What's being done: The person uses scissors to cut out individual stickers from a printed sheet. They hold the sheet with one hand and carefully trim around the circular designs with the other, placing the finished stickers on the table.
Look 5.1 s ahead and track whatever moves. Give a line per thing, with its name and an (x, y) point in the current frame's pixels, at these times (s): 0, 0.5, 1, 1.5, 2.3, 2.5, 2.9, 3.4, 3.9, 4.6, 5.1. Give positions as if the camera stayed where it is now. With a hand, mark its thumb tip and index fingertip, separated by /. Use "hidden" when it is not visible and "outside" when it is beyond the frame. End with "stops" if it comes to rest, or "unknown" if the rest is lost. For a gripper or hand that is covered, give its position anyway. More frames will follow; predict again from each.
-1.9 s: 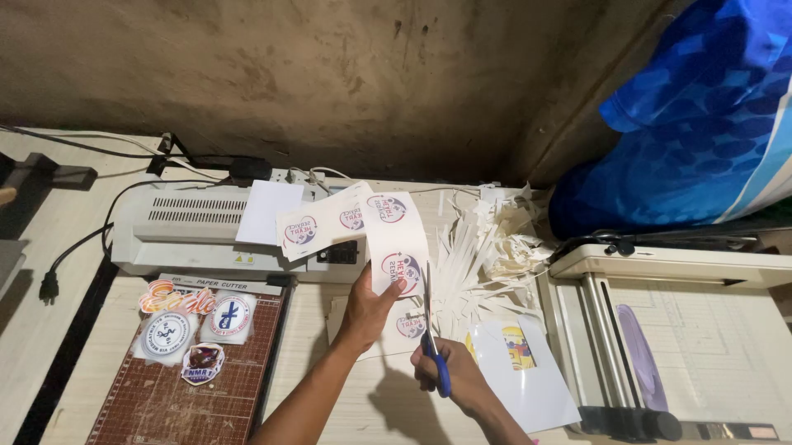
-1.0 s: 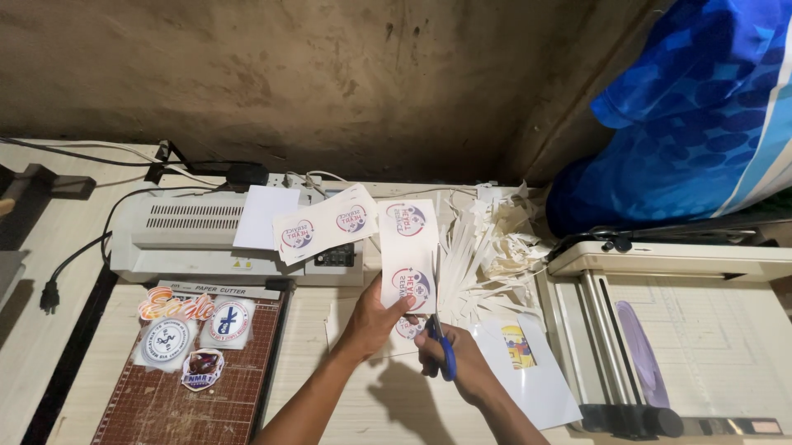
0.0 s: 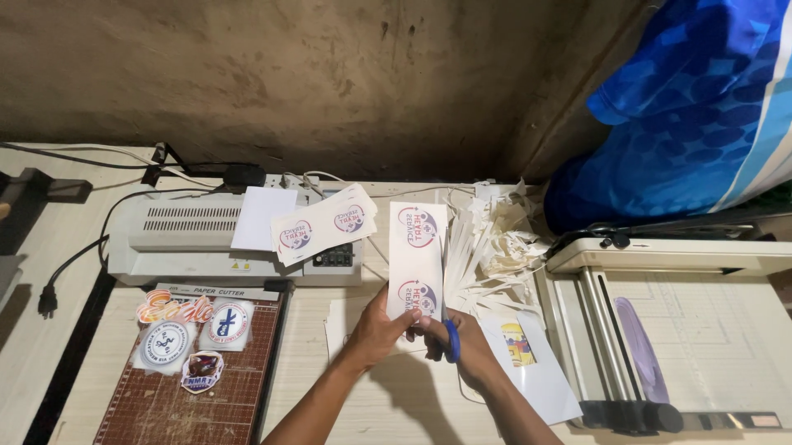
blue-handled scissors: (447, 303) (446, 303) (459, 296) (467, 302) (436, 321) (463, 300) (470, 282) (424, 339) (426, 333) (436, 320) (436, 320)
white sheet with two heart logos: (417, 262) (419, 262) (430, 279) (441, 284) (399, 322) (422, 314) (417, 274) (389, 231) (393, 229) (410, 246) (410, 248)
left hand: (419, 311)/(417, 285) (420, 312)/(419, 291) (430, 327)/(430, 303) (438, 329)/(435, 299) (394, 341)/(388, 310) (381, 283)/(382, 272) (419, 316)/(414, 302) (398, 277)/(393, 263) (403, 276)/(397, 260) (416, 292)/(411, 274) (416, 295)/(412, 276)
right hand: (420, 316)/(418, 332) (420, 317)/(424, 335) (436, 304)/(431, 311) (442, 309)/(439, 320) (441, 331)/(443, 322) (442, 313)/(447, 309) (442, 296)/(443, 298) (405, 363)/(412, 371) (408, 355)/(418, 367) (413, 338)/(421, 349) (413, 339)/(423, 353)

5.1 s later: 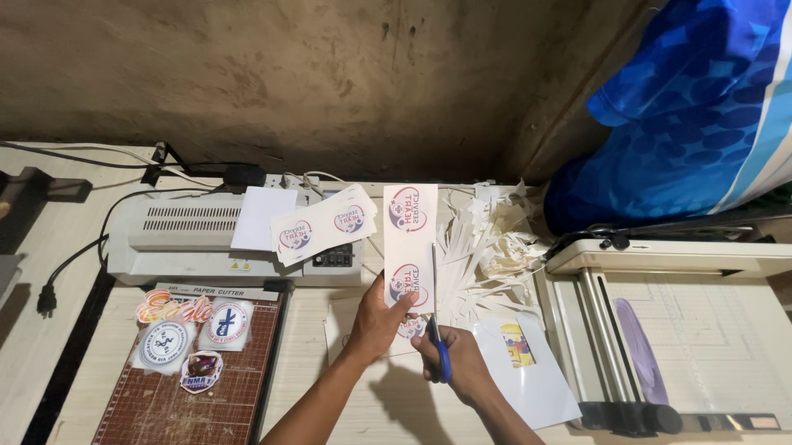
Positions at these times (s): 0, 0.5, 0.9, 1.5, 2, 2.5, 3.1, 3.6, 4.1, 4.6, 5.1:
blue-handled scissors: (436, 319) (445, 305) (446, 308) (464, 299) (470, 301) (460, 311) (467, 314) (453, 319) stops
white sheet with two heart logos: (410, 247) (418, 262) (419, 264) (436, 274) (446, 279) (422, 321) (316, 226) stops
white sheet with two heart logos: (396, 337) (396, 337) (396, 337) (396, 337) (396, 337) (396, 337) (396, 337) (396, 337) (362, 335) (378, 340) (391, 340)
left hand: (416, 294)/(412, 275) (422, 311)/(419, 294) (423, 312)/(419, 297) (439, 324)/(438, 301) (446, 324)/(444, 298) (389, 292)/(388, 286) (285, 252)/(282, 250) (363, 331)/(359, 313) (386, 353)/(380, 330) (373, 342)/(382, 339) (375, 339)/(380, 338)
right hand: (412, 338)/(423, 352) (421, 323)/(419, 335) (420, 322)/(420, 336) (438, 305)/(433, 311) (447, 307)/(445, 314) (448, 340)/(453, 343) (451, 333)/(460, 337) (441, 340)/(460, 347) (445, 340)/(459, 344) (450, 338)/(458, 343) (452, 340)/(459, 341)

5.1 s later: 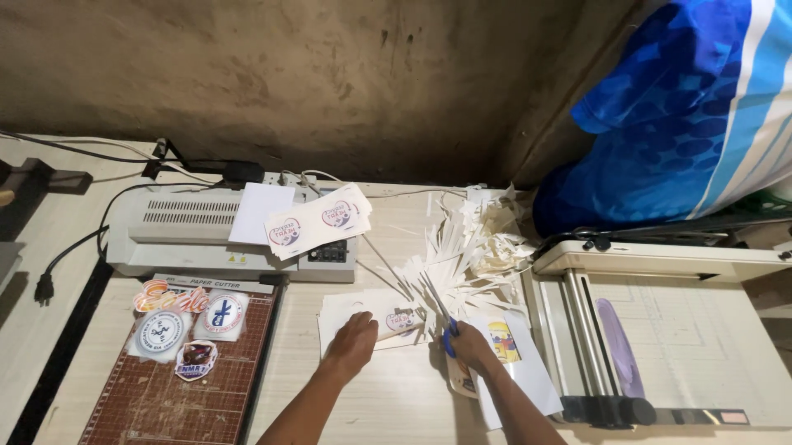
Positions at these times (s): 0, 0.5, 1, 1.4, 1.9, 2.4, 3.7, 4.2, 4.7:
blue-handled scissors: (445, 316) (442, 316) (443, 318) (443, 317) (444, 319) (456, 319) (404, 341) (404, 328) (411, 323)
white sheet with two heart logos: (379, 323) (376, 326) (375, 324) (374, 322) (370, 320) (361, 322) (318, 272) (318, 269) (327, 267)
left hand: (364, 334)/(369, 334) (364, 333)/(366, 336) (363, 331)/(366, 333) (362, 332)/(365, 335) (370, 330)/(368, 331) (360, 319)/(362, 326) (379, 278)/(374, 266) (383, 275)/(378, 260) (389, 275)/(386, 258)
right hand: (438, 337)/(445, 339) (436, 338)/(446, 341) (440, 337)/(441, 339) (439, 335)/(444, 341) (443, 338)/(444, 343) (442, 319)/(437, 335) (382, 364)/(388, 361) (385, 352)/(390, 361) (390, 348)/(398, 357)

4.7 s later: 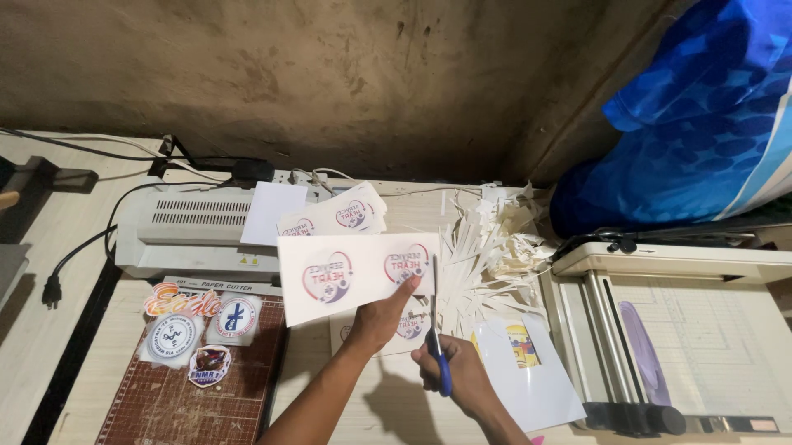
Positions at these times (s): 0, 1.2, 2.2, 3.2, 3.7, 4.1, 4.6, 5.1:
blue-handled scissors: (436, 326) (472, 304) (424, 339) (428, 327) (430, 322) (434, 321) (440, 310) (447, 302)
white sheet with two heart logos: (359, 273) (411, 287) (389, 251) (399, 246) (401, 253) (405, 259) (410, 263) (423, 274)
left hand: (415, 278)/(409, 259) (424, 336)/(439, 311) (398, 282)/(394, 268) (405, 294)/(401, 263) (409, 299)/(406, 269) (412, 306)/(409, 276) (416, 312)/(412, 282) (423, 324)/(423, 294)
right hand: (414, 352)/(422, 361) (447, 324)/(451, 324) (407, 365)/(412, 371) (410, 351)/(419, 363) (409, 345)/(419, 357) (413, 339)/(422, 353) (416, 324)/(418, 340) (426, 313)/(422, 323)

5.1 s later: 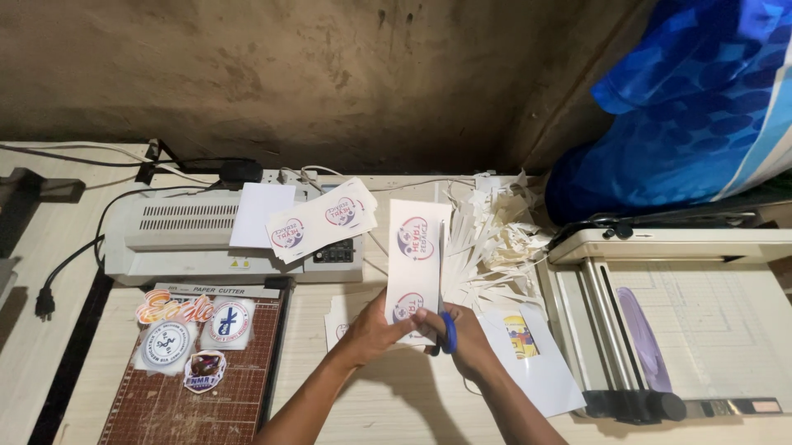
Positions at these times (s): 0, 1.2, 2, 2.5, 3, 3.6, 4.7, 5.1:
blue-handled scissors: (442, 297) (463, 289) (476, 279) (433, 315) (418, 322) (429, 323) (463, 309) (470, 289)
white sheet with two heart logos: (416, 269) (429, 287) (394, 279) (348, 271) (352, 265) (362, 264) (399, 262) (414, 268)
left hand: (418, 320)/(417, 290) (426, 331)/(425, 296) (391, 316)/(397, 288) (394, 275)/(392, 265) (399, 270)/(395, 262) (410, 271)/(405, 260) (436, 286)/(433, 278) (419, 310)/(428, 296)
right hand: (420, 309)/(417, 319) (443, 300)/(446, 313) (448, 290)/(450, 295) (414, 335)/(417, 341) (402, 347)/(407, 353) (407, 345)/(418, 357) (445, 321)/(445, 330) (443, 310)/(447, 311)

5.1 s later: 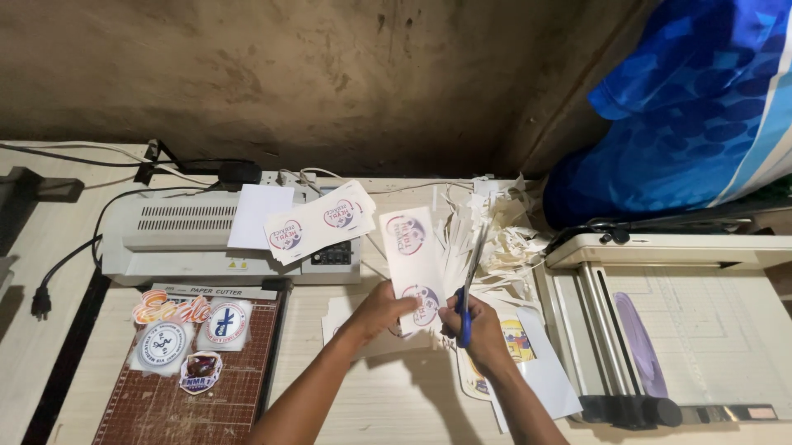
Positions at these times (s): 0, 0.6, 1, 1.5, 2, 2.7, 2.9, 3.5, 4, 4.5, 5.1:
blue-handled scissors: (468, 289) (422, 333) (418, 329) (419, 328) (426, 316) (429, 314) (437, 304) (441, 302) (461, 297) (467, 302) (490, 283)
white sheet with two heart logos: (412, 268) (372, 233) (379, 233) (381, 231) (396, 245) (400, 248) (409, 255) (414, 258) (433, 274) (442, 280) (415, 305)
left hand: (417, 310)/(426, 296) (384, 275)/(379, 261) (390, 272)/(387, 258) (393, 271)/(389, 256) (404, 288)/(404, 266) (407, 289)/(405, 268) (414, 297)/(412, 280) (417, 301)/(416, 280) (434, 320)/(435, 295) (444, 320)/(447, 296) (382, 333)/(381, 311)
right hand: (440, 310)/(445, 311) (405, 359)/(410, 363) (401, 355)/(407, 360) (402, 352)/(413, 363) (405, 335)/(413, 345) (406, 333)/(418, 348) (413, 320)/(419, 334) (414, 318)/(421, 332) (436, 305)/(433, 313) (443, 307)/(442, 320) (461, 300)/(467, 302)

